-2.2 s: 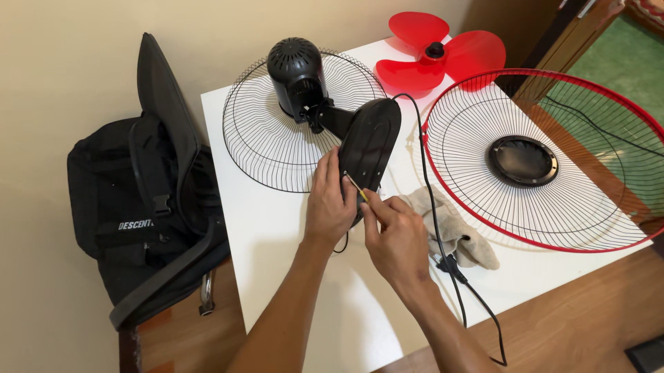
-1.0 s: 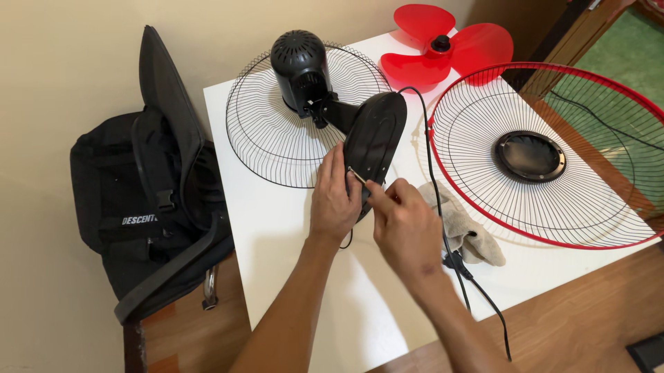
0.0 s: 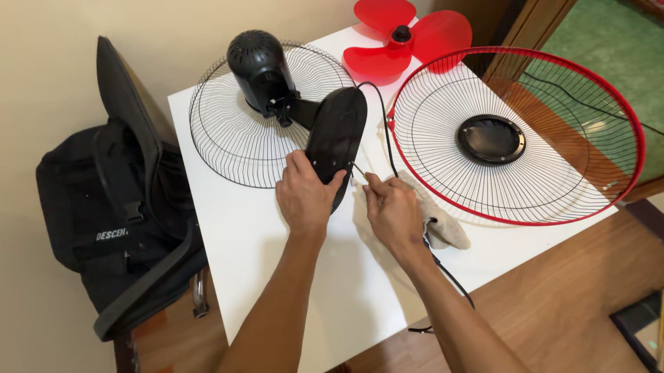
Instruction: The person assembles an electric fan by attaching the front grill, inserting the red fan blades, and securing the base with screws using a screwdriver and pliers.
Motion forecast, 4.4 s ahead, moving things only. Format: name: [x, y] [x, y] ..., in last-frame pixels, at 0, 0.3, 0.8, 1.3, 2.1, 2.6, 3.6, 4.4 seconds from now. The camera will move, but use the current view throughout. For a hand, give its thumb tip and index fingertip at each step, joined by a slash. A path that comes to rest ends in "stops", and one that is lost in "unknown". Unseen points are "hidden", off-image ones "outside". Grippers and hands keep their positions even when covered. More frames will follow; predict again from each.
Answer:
orange-handled screwdriver: [368, 179] [363, 181] [370, 177] [337, 260] [339, 283] stops
black fan body with motor, base and rear grill: [304, 112] [303, 112] [304, 115] [296, 129] outside stops
left hand: [342, 172]/[305, 160] [343, 172]/[304, 160] [343, 174]/[307, 161] [311, 200]/[284, 178] outside outside outside outside
right hand: [366, 188]/[365, 175] [364, 195]/[362, 179] [368, 179]/[368, 177] [342, 264]/[339, 253] outside outside outside outside

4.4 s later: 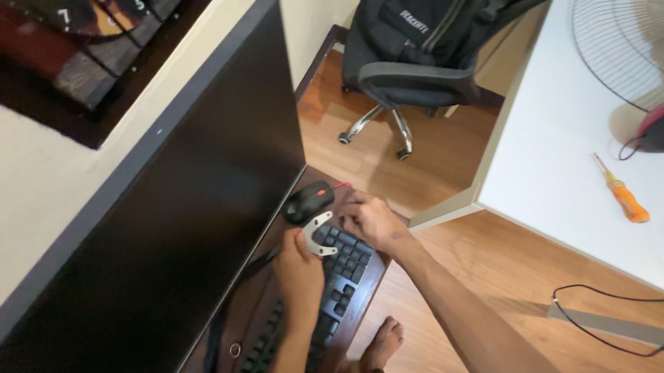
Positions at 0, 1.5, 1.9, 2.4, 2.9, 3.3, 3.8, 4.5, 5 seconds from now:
V-shaped metal bracket: [313, 236] [301, 249] [324, 236] [461, 214] [588, 184] outside outside outside outside
black fan body with motor, base and rear grill: [633, 67] [633, 67] [633, 67] [633, 67] [633, 67] [633, 67] [633, 67] outside outside
left hand: [302, 233]/[306, 231] [287, 250]/[300, 247] [311, 238]/[321, 240] [448, 207]/[448, 208] [576, 173]/[572, 170] outside outside outside outside
right hand: [344, 221]/[337, 216] [328, 232]/[312, 215] [342, 216]/[337, 212] [556, 199]/[558, 197] [615, 187]/[605, 176] outside outside outside outside

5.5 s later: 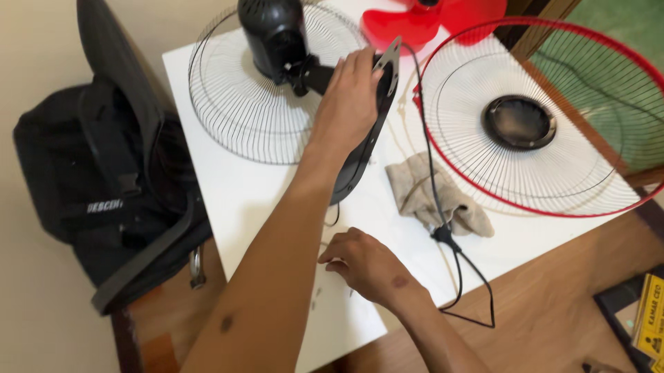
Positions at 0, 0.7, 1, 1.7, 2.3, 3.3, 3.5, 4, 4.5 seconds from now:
orange-handled screwdriver: [358, 249] [358, 249] [358, 249] [358, 249] [358, 249] [358, 249] [358, 249] [350, 244] [425, 148]
black fan body with motor, base and rear grill: [321, 78] [321, 67] stops
small screw: [317, 291] [393, 106] [396, 62] [378, 61] [378, 59] hidden hidden hidden hidden
left hand: [378, 72]/[372, 50] [377, 65]/[374, 43] [379, 65]/[372, 42] [378, 69]/[371, 43] [377, 69]/[371, 41] [374, 68]/[370, 44] [374, 67]/[370, 46] [377, 65]/[373, 43] [379, 66]/[389, 35]
right hand: [329, 266]/[323, 263] [395, 113]/[395, 107] [400, 69]/[403, 56] [388, 63]/[391, 54] [383, 61]/[386, 54] [387, 80]/[390, 85] [392, 134]/[393, 136] [356, 250]/[358, 239] [418, 144]/[415, 139]

